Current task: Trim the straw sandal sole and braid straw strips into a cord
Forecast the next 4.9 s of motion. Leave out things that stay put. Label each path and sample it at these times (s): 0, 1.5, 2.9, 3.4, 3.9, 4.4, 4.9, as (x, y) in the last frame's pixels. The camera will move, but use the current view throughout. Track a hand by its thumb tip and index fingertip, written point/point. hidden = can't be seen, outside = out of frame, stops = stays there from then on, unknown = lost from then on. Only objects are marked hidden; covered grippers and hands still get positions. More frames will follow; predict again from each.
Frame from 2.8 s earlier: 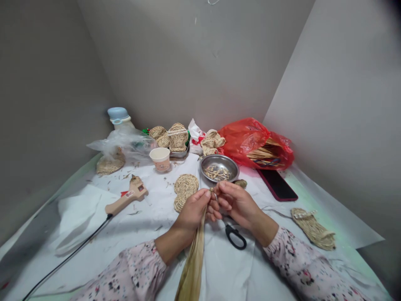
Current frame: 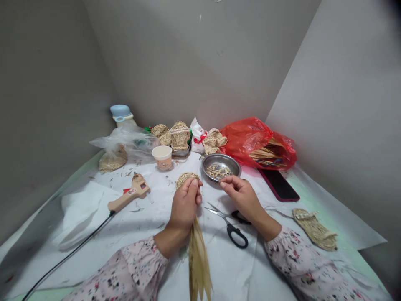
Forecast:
black-handled scissors: (230, 224) (230, 224) (230, 224) (228, 222) (240, 221) (226, 202) (226, 202)
left hand: (200, 179)/(202, 186) (212, 191)/(212, 197) (206, 186)/(206, 185) (206, 187)/(208, 184) (200, 183)/(203, 180) (203, 181)/(202, 176) (205, 186)/(194, 182)
right hand: (222, 184)/(221, 186) (215, 192)/(212, 194) (227, 190)/(224, 188) (244, 222)/(229, 218) (257, 227)/(236, 223) (233, 210)/(221, 205) (236, 198)/(218, 200)

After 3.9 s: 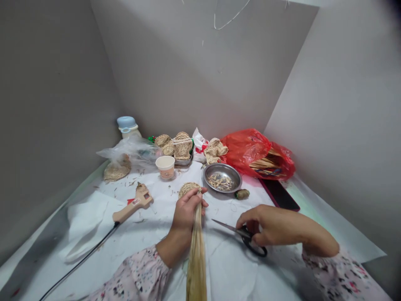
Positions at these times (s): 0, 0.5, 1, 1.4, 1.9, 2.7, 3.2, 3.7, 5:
bundle of pale dried corn husks: (197, 247) (201, 248) (200, 251) (201, 252) (204, 253) (204, 252) (204, 252) (200, 248) (218, 249)
black-handled scissors: (243, 233) (230, 215) (230, 215) (229, 217) (225, 215) (225, 213) (226, 210) (231, 216) (233, 224)
left hand: (204, 195)/(206, 191) (207, 193)/(206, 187) (209, 198)/(198, 194) (210, 198)/(200, 198) (217, 201)/(208, 203) (216, 198)/(209, 200) (217, 198)/(209, 200) (207, 191)/(206, 193) (223, 211)/(219, 214)
right hand: (260, 240)/(239, 234) (236, 223)/(224, 216) (239, 211)/(221, 212) (237, 213)/(219, 217) (229, 203)/(212, 215) (227, 200)/(215, 213) (229, 198)/(217, 212) (233, 224)/(232, 215) (226, 200)/(224, 194)

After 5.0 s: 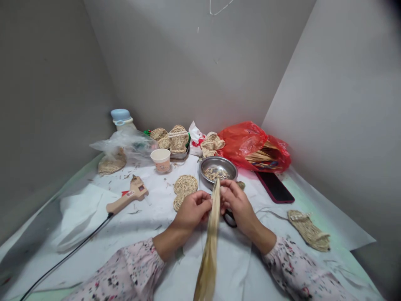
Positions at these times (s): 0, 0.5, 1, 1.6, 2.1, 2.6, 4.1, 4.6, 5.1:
bundle of pale dried corn husks: (211, 238) (218, 230) (230, 221) (229, 222) (227, 222) (225, 222) (210, 224) (207, 222) (204, 224)
left hand: (217, 201)/(212, 205) (213, 196)/(208, 196) (200, 187)/(212, 186) (205, 184)/(200, 206) (206, 200)/(210, 184) (212, 195)/(212, 189) (210, 195)/(206, 191) stops
right hand: (220, 191)/(219, 186) (219, 195)/(212, 190) (232, 182)/(225, 181) (224, 190)/(220, 185) (224, 193)/(220, 183) (223, 193)/(220, 183) (242, 176)/(226, 174) (247, 173)/(226, 173) (240, 175)/(228, 173)

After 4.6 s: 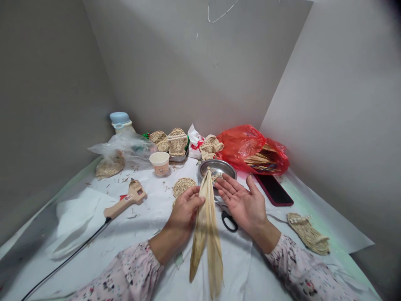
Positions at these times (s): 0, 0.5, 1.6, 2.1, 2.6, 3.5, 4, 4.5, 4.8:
bundle of pale dried corn husks: (207, 226) (204, 228) (203, 230) (202, 230) (213, 232) (224, 230) stops
left hand: (208, 198)/(206, 189) (207, 199)/(207, 191) (208, 200)/(208, 194) (209, 200)/(209, 192) (216, 206)/(214, 194) (216, 206)/(214, 205) (214, 202)/(217, 204) (215, 202)/(216, 206) (217, 204)/(217, 210)
right hand: (246, 176)/(225, 176) (239, 178)/(227, 176) (243, 177)/(242, 200) (245, 177)/(224, 180) (220, 193)/(212, 190) (217, 201)/(215, 200) (219, 205)/(214, 198) (215, 206)/(212, 203) (215, 209)/(212, 208)

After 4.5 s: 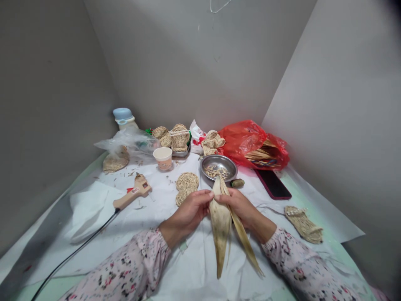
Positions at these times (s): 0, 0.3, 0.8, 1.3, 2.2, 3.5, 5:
bundle of pale dried corn husks: (226, 222) (226, 223) (226, 223) (227, 225) (225, 221) (229, 215) (248, 207)
left hand: (216, 195)/(217, 199) (218, 197)/(217, 202) (217, 196)/(218, 200) (218, 199)/(218, 202) (214, 193)/(213, 197) (214, 196)/(216, 201) (203, 184)/(209, 193)
right hand: (216, 199)/(213, 197) (216, 202)/(213, 201) (216, 201)/(214, 200) (214, 202)/(210, 202) (216, 198)/(212, 199) (225, 185)/(223, 189) (235, 185)/(229, 186)

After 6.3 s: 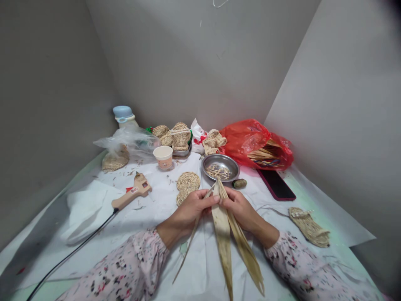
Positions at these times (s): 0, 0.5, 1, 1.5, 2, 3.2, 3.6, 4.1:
bundle of pale dried corn husks: (226, 229) (228, 230) (229, 228) (229, 229) (232, 228) (257, 206) (255, 219) (236, 225)
left hand: (222, 198)/(220, 200) (222, 200)/(218, 202) (220, 197)/(218, 202) (221, 197)/(219, 205) (222, 200)/(223, 208) (216, 193)/(222, 211) (218, 207)/(227, 198) (222, 198)/(224, 199)
right hand: (219, 202)/(212, 197) (219, 203)/(210, 197) (217, 201)/(213, 201) (220, 194)/(218, 197) (223, 189)/(220, 193) (257, 169)/(260, 176) (243, 179)/(240, 182) (221, 195)/(219, 193)

